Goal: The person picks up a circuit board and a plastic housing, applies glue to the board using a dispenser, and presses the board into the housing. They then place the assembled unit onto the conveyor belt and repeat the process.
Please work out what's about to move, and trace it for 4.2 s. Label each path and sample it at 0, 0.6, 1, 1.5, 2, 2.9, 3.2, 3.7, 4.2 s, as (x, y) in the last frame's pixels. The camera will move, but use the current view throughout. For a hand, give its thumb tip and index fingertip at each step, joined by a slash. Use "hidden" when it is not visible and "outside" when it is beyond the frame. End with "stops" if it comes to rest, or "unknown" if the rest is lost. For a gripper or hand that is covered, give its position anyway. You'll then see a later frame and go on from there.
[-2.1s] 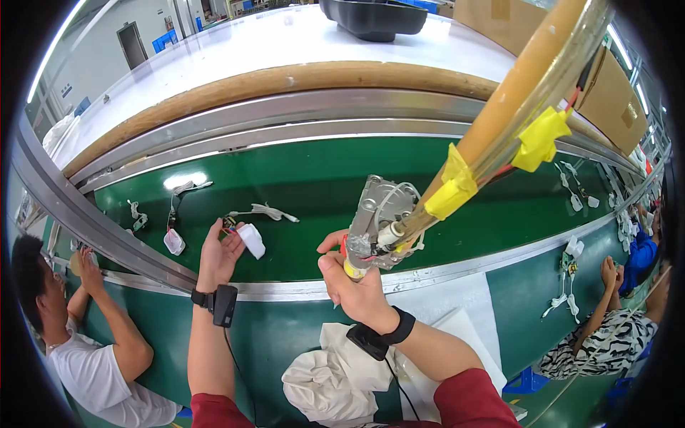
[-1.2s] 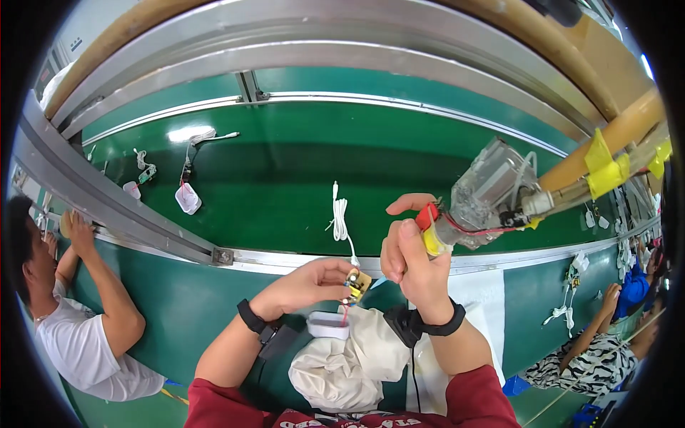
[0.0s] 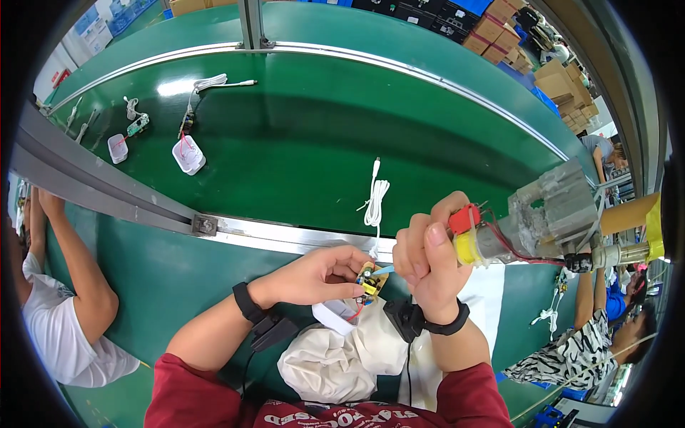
glue dispenser with blue nozzle: (519, 227) (511, 219) (513, 218) (481, 222) (456, 225) (470, 230) (461, 227) (412, 247) (376, 256)
circuit board with white housing and cable: hidden (353, 282) (336, 278) (305, 157) (287, 156) stops
circuit board with white housing and cable: (187, 125) (187, 125) (187, 125) (187, 125) (198, 131) (291, 290) (282, 295) (255, 299) (234, 303)
right hand: (434, 223)/(437, 227) (421, 214)/(415, 209) (413, 218)/(406, 188) (373, 228)/(369, 202) (340, 237)/(337, 217) (337, 236)/(343, 215) (321, 232)/(341, 212) (279, 245)/(304, 223) (251, 250)/(279, 227)

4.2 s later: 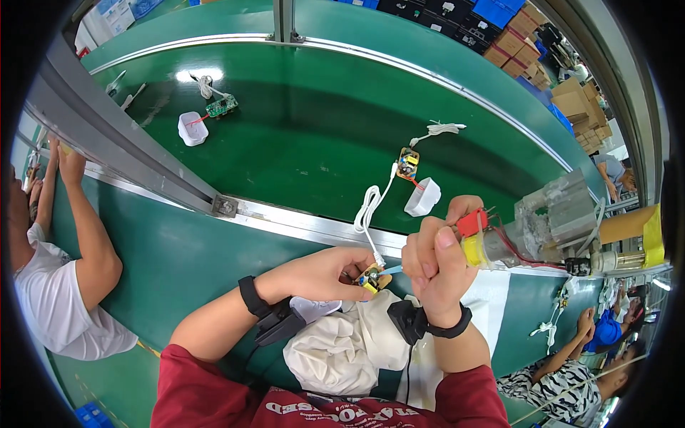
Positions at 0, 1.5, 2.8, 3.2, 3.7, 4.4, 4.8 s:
glue dispenser with blue nozzle: (527, 230) (499, 213) (515, 219) (509, 215) (503, 213) (491, 207) (477, 204)
circuit board with white housing and cable: (374, 279) (372, 144) stops
circuit board with white housing and cable: (222, 106) (233, 109) (347, 283) (346, 282) (345, 278) (330, 275) (271, 232)
left hand: (371, 297)/(375, 281) (240, 120)/(229, 106) (338, 287)/(355, 272) (341, 294)/(357, 274) (341, 293)/(357, 270) (326, 290)/(342, 266) (284, 247)/(309, 211)
right hand: (445, 228)/(449, 215) (407, 218)/(406, 189) (419, 223)/(416, 202) (418, 217)/(418, 203) (408, 213)/(413, 208) (403, 206)/(401, 176) (373, 209)/(370, 177)

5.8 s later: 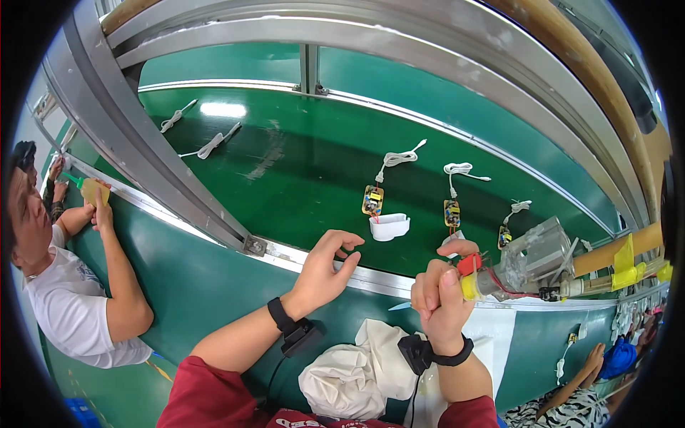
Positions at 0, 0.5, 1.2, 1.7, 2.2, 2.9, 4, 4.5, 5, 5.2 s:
glue dispenser with blue nozzle: (514, 267) (506, 267) (495, 264) (488, 262) (479, 260) (463, 257) (431, 247) (420, 245) (409, 242) (404, 242)
left hand: (356, 256)/(359, 241) (350, 257)/(355, 247) (342, 259)/(348, 253) (337, 259)/(343, 254) (332, 259)/(338, 254) (322, 257)/(328, 253) (304, 250)/(308, 245) (297, 246)/(300, 242) (292, 246)/(296, 242) (289, 247)/(293, 242)
right hand: (450, 270)/(443, 251) (442, 266)/(434, 250) (424, 265)/(418, 251) (415, 264)/(410, 250) (405, 262)/(400, 250) (389, 258)/(386, 248) (355, 249)/(355, 238) (343, 247)/(344, 236) (332, 244)/(336, 234) (326, 244)/(331, 234)

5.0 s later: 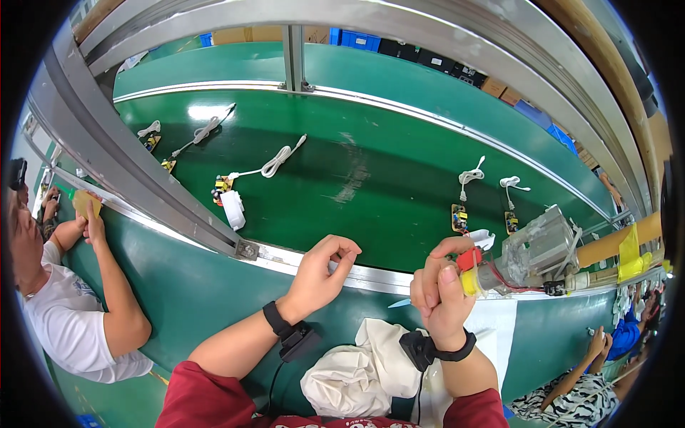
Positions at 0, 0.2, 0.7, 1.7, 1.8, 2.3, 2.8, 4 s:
glue dispenser with blue nozzle: (519, 261) (518, 262) (505, 260) (481, 262) (480, 262) (545, 303) hidden hidden
circuit board with white housing and cable: (223, 187) (223, 187) (223, 187) (223, 187) (223, 187) (223, 187) (190, 208) (75, 272)
left hand: (352, 256)/(356, 252) (349, 258)/(353, 252) (339, 256)/(344, 250) (315, 255)/(320, 249) (315, 255)/(320, 249) (297, 276)/(303, 264) (185, 207)/(174, 190) (96, 286)/(131, 234)
right hand: (448, 266)/(438, 252) (445, 268)/(435, 253) (430, 264)/(423, 251) unknown

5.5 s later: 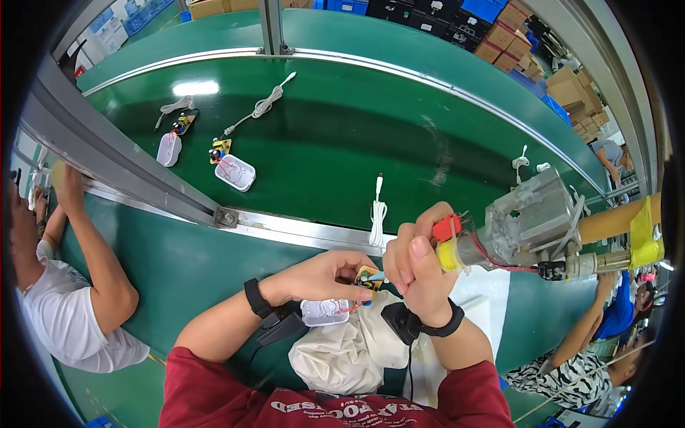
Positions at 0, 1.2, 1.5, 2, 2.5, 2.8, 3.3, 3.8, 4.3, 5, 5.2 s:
glue dispenser with blue nozzle: (506, 230) (508, 218) (505, 215) (493, 204) (501, 200) (531, 233) (481, 199) (454, 180) (424, 165) (379, 143) (373, 130)
circuit board with white housing and cable: (369, 281) (308, 204) (328, 142) (326, 122) stops
circuit board with white housing and cable: (219, 150) (219, 150) (219, 150) (228, 140) (243, 239) (314, 288) (300, 280) (284, 274) (264, 267) (235, 256) (233, 255)
left hand: (371, 295)/(378, 280) (317, 214)/(340, 191) (336, 149)/(331, 112) (229, 140)/(213, 131) (241, 230)/(261, 221) (314, 304)/(330, 281) (301, 298)/(313, 274) (289, 292)/(303, 269) (272, 280)/(291, 258) (251, 265)/(278, 244) (247, 267)/(281, 242)
right hand: (419, 236)/(422, 237) (401, 226)/(388, 203) (385, 227)/(377, 203) (356, 214)/(352, 194) (354, 209)/(349, 188) (386, 222)/(377, 204) (301, 205)/(332, 208) (264, 199)/(304, 203) (244, 177)/(284, 184) (224, 161)/(262, 171) (221, 154)/(249, 143)

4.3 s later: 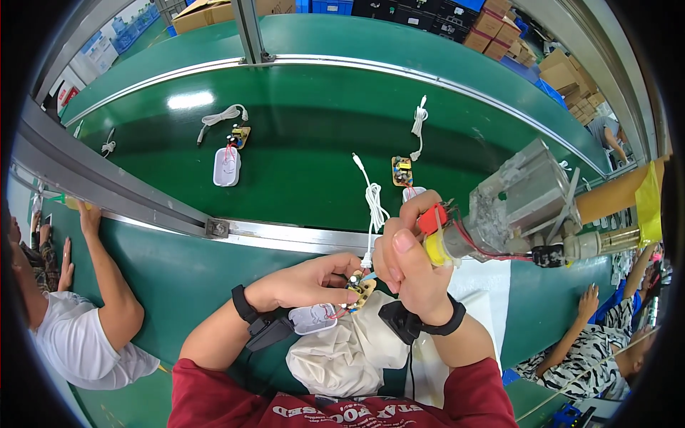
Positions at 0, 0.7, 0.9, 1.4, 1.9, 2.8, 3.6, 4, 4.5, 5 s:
glue dispenser with blue nozzle: (498, 216) (480, 208) (480, 203) (503, 220) (600, 255) (541, 246) (511, 216) (505, 211) (532, 206) (548, 211)
circuit board with white housing and cable: (360, 289) (338, 284) (335, 283) (316, 218) (375, 161) stops
circuit board with white housing and cable: (239, 136) (239, 136) (239, 136) (239, 136) (281, 119) (349, 302) (360, 286) (358, 285) (376, 292) (363, 283)
left hand: (358, 298)/(367, 278) (340, 290)/(355, 269) (335, 292)/(356, 267) (324, 226)/(341, 189) (276, 127)/(258, 109) (339, 312)/(351, 286) (352, 303)/(367, 275) (350, 302)/(364, 275) (367, 307)/(381, 280) (352, 302)/(373, 267)
right hand: (397, 229)/(408, 228) (376, 218)/(390, 220) (378, 214)/(378, 201) (385, 238)/(378, 209) (520, 293)/(498, 256) (451, 252)/(435, 228) (417, 225)/(419, 228) (407, 224)/(414, 227) (430, 229)/(431, 218) (480, 230)/(461, 205)

